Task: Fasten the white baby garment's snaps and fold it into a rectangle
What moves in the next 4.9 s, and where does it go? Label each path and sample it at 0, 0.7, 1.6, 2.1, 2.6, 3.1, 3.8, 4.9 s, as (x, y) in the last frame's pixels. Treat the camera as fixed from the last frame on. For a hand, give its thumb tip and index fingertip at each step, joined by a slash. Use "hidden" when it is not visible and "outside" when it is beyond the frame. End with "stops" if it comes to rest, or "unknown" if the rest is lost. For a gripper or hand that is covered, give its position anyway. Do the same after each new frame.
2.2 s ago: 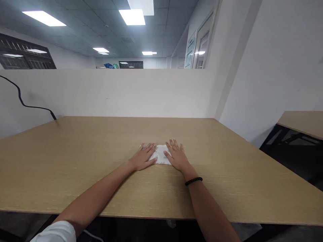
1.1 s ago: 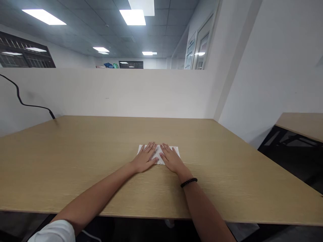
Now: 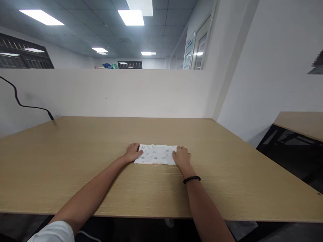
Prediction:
white patterned baby garment: (157, 154) (157, 154) (157, 154) (157, 154) (157, 154) (157, 154) (156, 154) (177, 212)
left hand: (141, 152)/(140, 150) (144, 149)/(146, 144) (156, 164)/(159, 155) (156, 164)/(159, 155) (156, 164)/(159, 156) (156, 165)/(161, 154) (143, 150)/(142, 151) (175, 195)/(180, 194)
right hand: (175, 151)/(177, 151) (165, 152)/(161, 152) (164, 157)/(158, 155) (165, 156)/(159, 152) (165, 156)/(159, 155) (172, 154)/(169, 147) (175, 154)/(174, 150) (196, 219)/(190, 219)

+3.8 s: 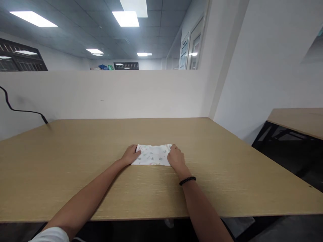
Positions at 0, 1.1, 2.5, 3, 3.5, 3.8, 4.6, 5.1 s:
white patterned baby garment: (153, 155) (171, 212) hidden (167, 227) (186, 224) (185, 225) (170, 225) (169, 225)
left hand: (141, 151)/(139, 152) (172, 195)/(177, 194) unknown
right hand: (173, 154)/(171, 150) (193, 217)/(187, 218) unknown

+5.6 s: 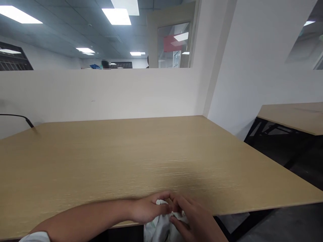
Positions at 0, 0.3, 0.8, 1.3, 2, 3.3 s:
white patterned baby garment: (163, 227) (162, 227) (172, 228) (182, 225) (163, 224) (160, 223)
left hand: (175, 213)/(175, 211) (175, 212)/(173, 209) (170, 225)/(170, 215) (179, 234)/(174, 221) (173, 203)/(170, 208) (172, 197)/(162, 203)
right hand: (179, 218)/(173, 216) (179, 215)/(172, 215) (191, 207)/(192, 211) unknown

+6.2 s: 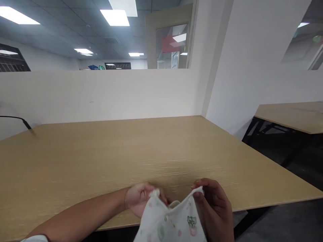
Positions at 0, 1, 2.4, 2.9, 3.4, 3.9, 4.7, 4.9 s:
white patterned baby garment: (171, 220) (166, 224) (199, 201) (185, 175) (164, 183) (169, 180) (173, 173) (172, 173)
left hand: (154, 192)/(162, 203) (162, 213)/(178, 199) (164, 176)/(169, 174) (149, 141)/(152, 143) (130, 129)/(126, 130) (136, 163)/(134, 156) (160, 159)/(156, 155) (156, 159)/(156, 154)
right hand: (194, 191)/(198, 186) outside (254, 187)/(257, 185) (230, 157)/(226, 159) (217, 150)/(222, 157) (203, 160)/(203, 157) (184, 174)/(188, 169) (185, 174)/(187, 174)

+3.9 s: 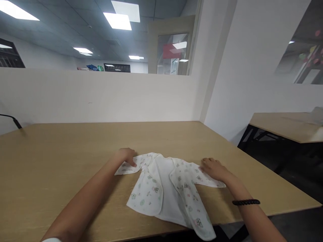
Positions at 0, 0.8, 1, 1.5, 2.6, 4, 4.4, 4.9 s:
white patterned baby garment: (169, 187) (173, 180) (172, 180) (168, 179) (162, 175) (163, 176) (163, 176) (162, 172)
left hand: (134, 168)/(133, 161) (159, 165)/(155, 161) (155, 165)/(155, 159) (153, 162)/(154, 154) (161, 163)/(162, 158) (162, 158)/(162, 156) (161, 159)/(162, 158) (160, 160)/(163, 157)
right hand: (202, 167)/(202, 163) (184, 181)/(187, 176) (185, 181)/(186, 181) (182, 173)/(182, 175) unknown

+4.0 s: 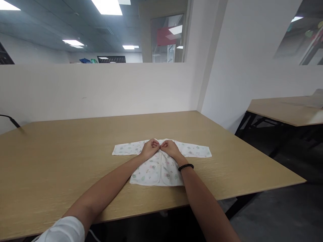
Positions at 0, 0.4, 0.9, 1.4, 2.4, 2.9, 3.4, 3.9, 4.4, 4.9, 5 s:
left hand: (159, 147)/(158, 145) (157, 149)/(158, 147) (157, 149)/(160, 147) (156, 148)/(159, 146) (158, 150)/(158, 152) (157, 151)/(157, 153) (158, 150)/(155, 154) (158, 152)/(154, 153) (155, 153)/(155, 153) (157, 153)/(157, 151) (157, 154)/(157, 152)

